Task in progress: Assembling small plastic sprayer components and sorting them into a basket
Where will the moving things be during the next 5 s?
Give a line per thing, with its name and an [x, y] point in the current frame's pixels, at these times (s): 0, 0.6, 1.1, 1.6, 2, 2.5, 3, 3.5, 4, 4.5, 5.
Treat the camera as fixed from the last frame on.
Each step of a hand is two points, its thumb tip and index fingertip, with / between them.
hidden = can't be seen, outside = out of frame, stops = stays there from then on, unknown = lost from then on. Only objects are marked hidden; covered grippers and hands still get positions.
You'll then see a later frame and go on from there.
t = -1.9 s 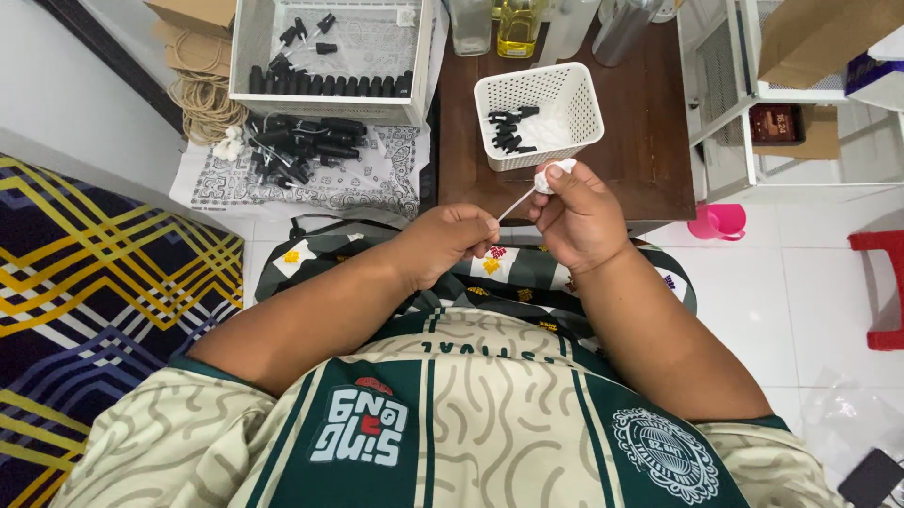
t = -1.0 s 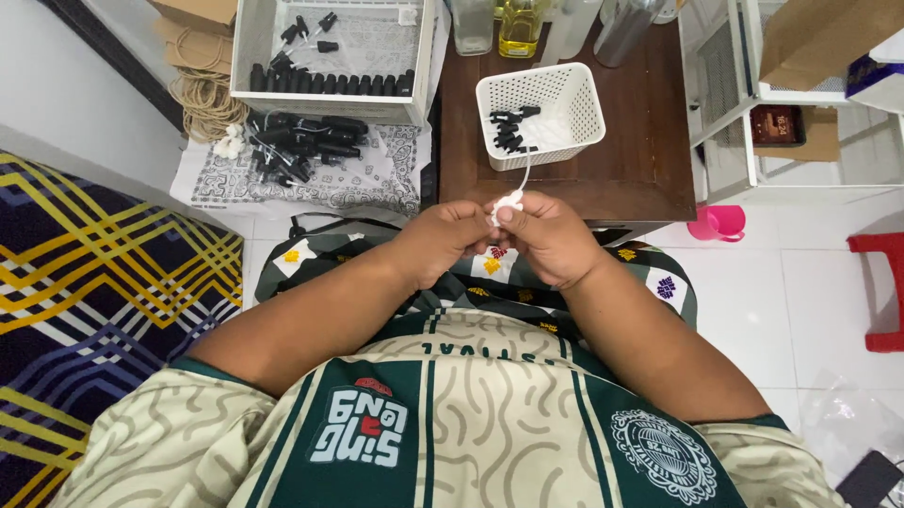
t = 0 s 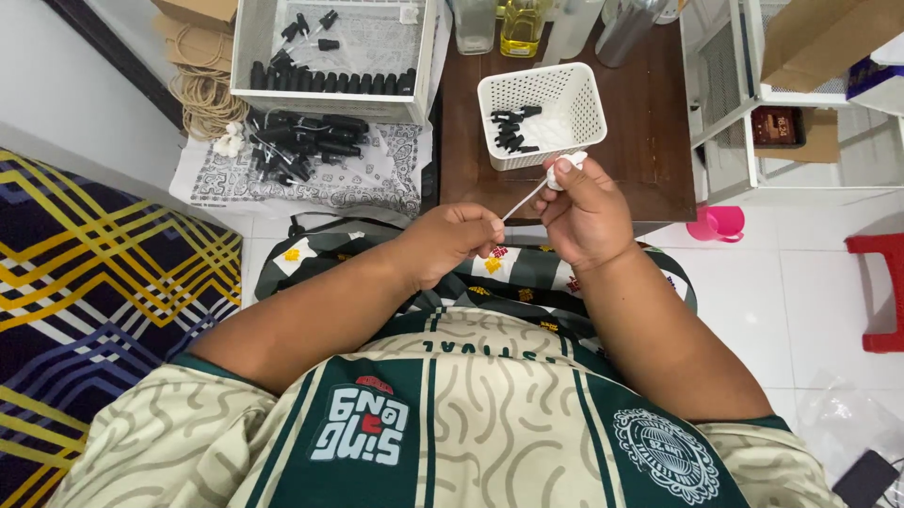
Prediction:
crumpled white tissue: [564, 169] [510, 194] [516, 197] [545, 177] [579, 150] [527, 190] [593, 155] [531, 209] [644, 161] [575, 136] [519, 142]
thin clear dip tube: [524, 200] [504, 170] [513, 179] [516, 207] [515, 190] [519, 195] [496, 183] [538, 189] [670, 136] hidden hidden
left hand: [502, 225]/[507, 232] [482, 212]/[492, 215] [489, 226]/[498, 227] [491, 237]/[505, 239] [486, 228]/[498, 229] [492, 228]/[499, 236] [481, 211]/[490, 219] [514, 222]/[516, 240] [482, 236]/[486, 245] [440, 188]/[443, 174] [453, 195]/[450, 182]
right hand: [556, 161]/[551, 163] [503, 194]/[497, 194] [500, 201]/[499, 202] [535, 169]/[529, 175] [581, 140]/[563, 144] [517, 188]/[510, 189] [589, 147]/[581, 141] [518, 211]/[513, 210] [641, 146]/[634, 156] [566, 138]/[569, 139] [514, 155]/[517, 138]

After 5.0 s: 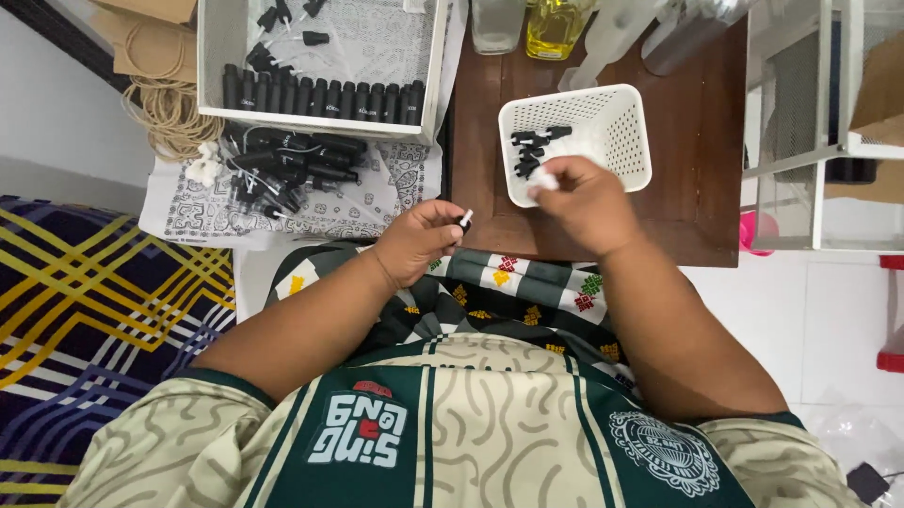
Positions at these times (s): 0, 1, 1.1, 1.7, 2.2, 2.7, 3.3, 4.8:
crumpled white tissue: [542, 179] [506, 279] [511, 275] [511, 269] [521, 262] [539, 239] [579, 206] [506, 217]
black sprayer head: [462, 226] [484, 267] [481, 270] [489, 282] [504, 272] [529, 247] [514, 141] hidden
white perforated plastic basket: [573, 144] [573, 144] [573, 144] [573, 144] [573, 144] [573, 144] [573, 144] [555, 134]
left hand: [462, 232]/[460, 214] [486, 250]/[488, 256] [496, 277]/[497, 258] [497, 290]/[501, 265] [510, 283]/[517, 262] [525, 252]/[533, 238] [510, 152]/[507, 140] [337, 196]/[326, 188]
right hand: [536, 195]/[541, 173] [502, 280]/[494, 270] [508, 280]/[502, 271] [505, 269]/[506, 261] [515, 261]/[518, 253] [536, 237]/[536, 229] [580, 203]/[580, 200] [504, 219]/[514, 192]

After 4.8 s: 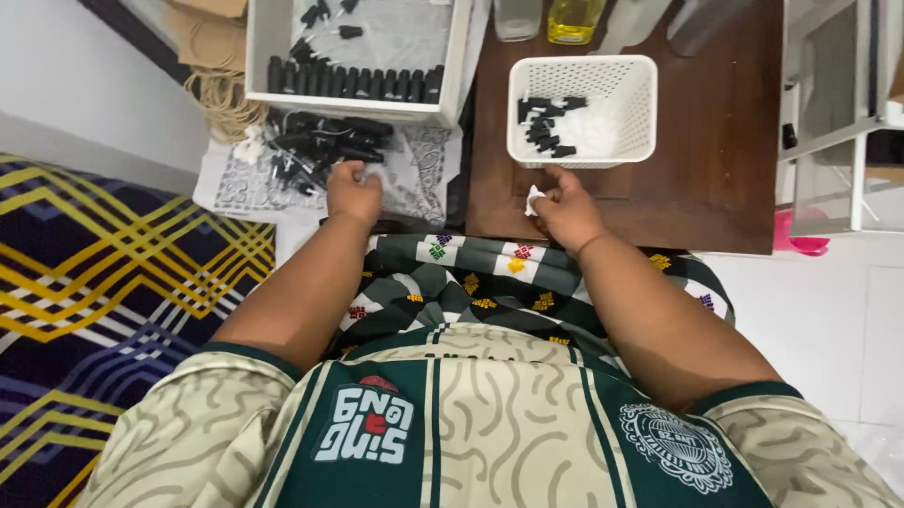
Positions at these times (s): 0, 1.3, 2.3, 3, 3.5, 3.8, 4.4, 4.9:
crumpled white tissue: [534, 200] [546, 196] [554, 212] [560, 244] [543, 256] [529, 271] [525, 268] [518, 272]
slim black bottle: hidden hidden [462, 170] [545, 261] [529, 257] [525, 261] [520, 253] [512, 266]
left hand: [372, 178]/[362, 171] [319, 152]/[307, 136] [435, 174]/[448, 169] [537, 281]/[539, 218] [523, 266]/[528, 222] [519, 264]/[525, 228] [513, 273]/[506, 237] [505, 288]/[506, 232]
right hand: [531, 201]/[543, 176] [544, 193]/[546, 196] [562, 224]/[574, 189] [572, 255]/[569, 250] [551, 263]/[549, 254] [539, 278]/[537, 270] [535, 277]/[532, 274] [530, 277]/[529, 272]

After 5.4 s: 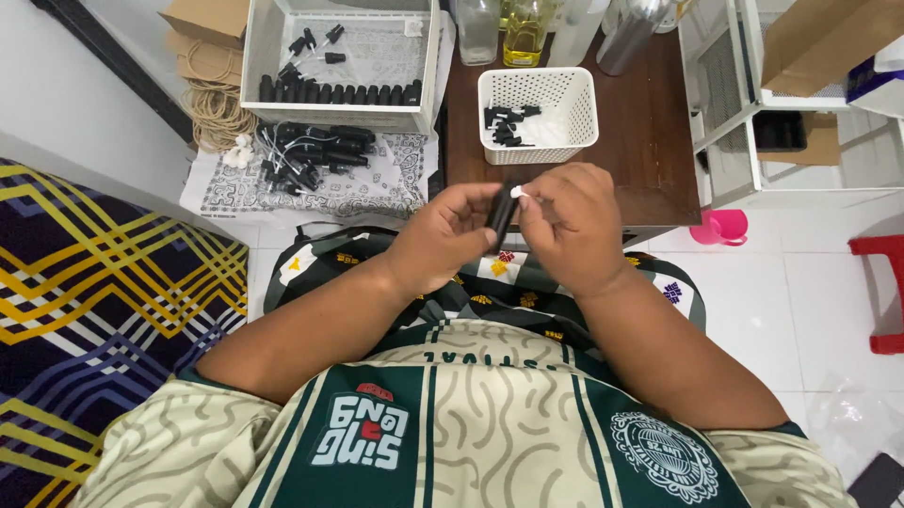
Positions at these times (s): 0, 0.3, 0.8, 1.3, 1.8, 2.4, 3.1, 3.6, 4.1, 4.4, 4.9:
crumpled white tissue: [517, 192] [499, 209] [494, 203] [496, 206] [495, 207] [489, 215] [485, 225] [513, 192] [493, 214] [505, 198] [530, 194]
slim black bottle: [501, 216] [493, 205] [495, 201] [489, 193] [486, 190] [486, 188] [488, 191] [500, 212] [491, 204] [495, 199] [481, 200]
left hand: [497, 237]/[498, 184] [488, 221]/[498, 180] [492, 206]/[498, 181] [489, 209]/[491, 176] [479, 194]/[488, 171] [471, 195]/[478, 161] [474, 195]/[479, 168] [493, 221]/[499, 189] [484, 206]/[492, 185] [486, 206]/[495, 183] [473, 211]/[483, 182]
right hand: [522, 197]/[523, 194] [508, 213]/[508, 211] [499, 212]/[500, 209] [501, 205]/[501, 201] [501, 213]/[505, 210] [497, 219]/[496, 216] [492, 230]/[491, 226] [521, 200]/[521, 195] [499, 215]/[498, 210] [512, 206]/[512, 202] [536, 195]/[534, 188]

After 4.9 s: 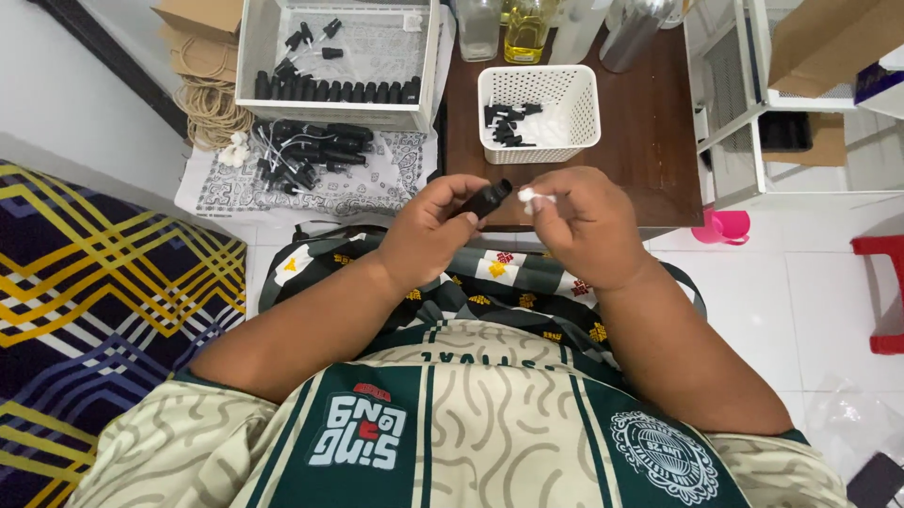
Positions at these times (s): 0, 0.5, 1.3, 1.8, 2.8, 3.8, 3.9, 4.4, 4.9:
crumpled white tissue: [530, 199] [527, 206] [516, 228] [517, 224] [573, 205] stops
slim black bottle: [480, 203] [476, 210] [482, 231] [481, 225] [389, 127] [394, 92] stops
left hand: [472, 215]/[482, 184] [471, 220]/[485, 193] [472, 234]/[493, 214] [473, 230]/[487, 213] [386, 127]/[394, 134] [400, 95]/[393, 98] [398, 98]/[394, 99] [401, 105]/[399, 101] [404, 106]/[399, 101]
right hand: [536, 200]/[534, 193] [524, 211]/[527, 204] [518, 228]/[520, 225] [512, 231]/[517, 222] [579, 202]/[581, 201] [590, 200]/[584, 204] stops

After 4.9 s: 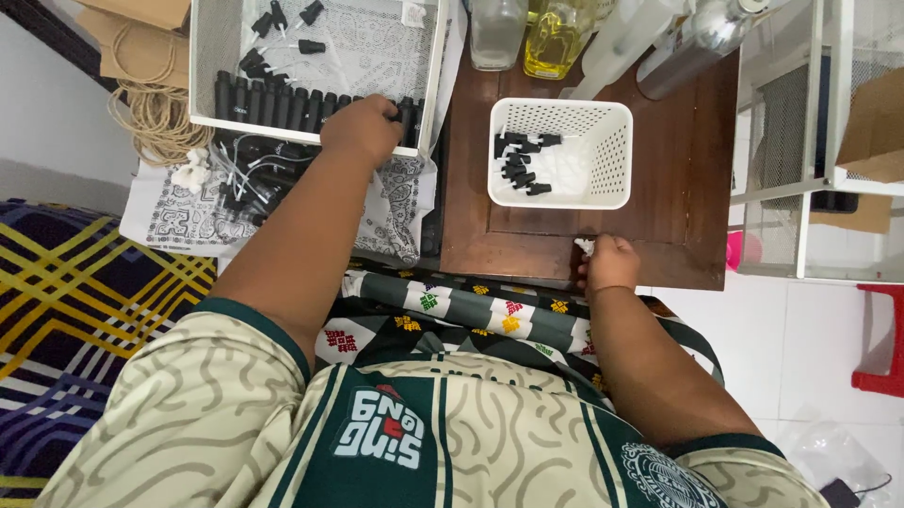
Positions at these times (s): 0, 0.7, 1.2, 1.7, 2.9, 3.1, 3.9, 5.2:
crumpled white tissue: [585, 247] [585, 247] [585, 246] [586, 241] [585, 235] [582, 238] [573, 247] [554, 321]
black sprayer head with dip tube: hidden hidden hidden hidden [229, 186] [240, 187] [243, 184] [525, 344]
left hand: [398, 123]/[392, 112] [412, 137]/[385, 113] [374, 118]/[366, 95] [306, 179]/[300, 156] [246, 189]/[216, 175] [257, 198]/[236, 184] [232, 188]/[249, 187] [513, 349]/[507, 361]
right hand: [597, 243]/[591, 248] [598, 243]/[593, 248] [603, 243]/[597, 247] [601, 239]/[595, 240] [600, 234]/[593, 236] [594, 235]/[588, 239] [578, 238]/[573, 247] [558, 313]/[547, 304]

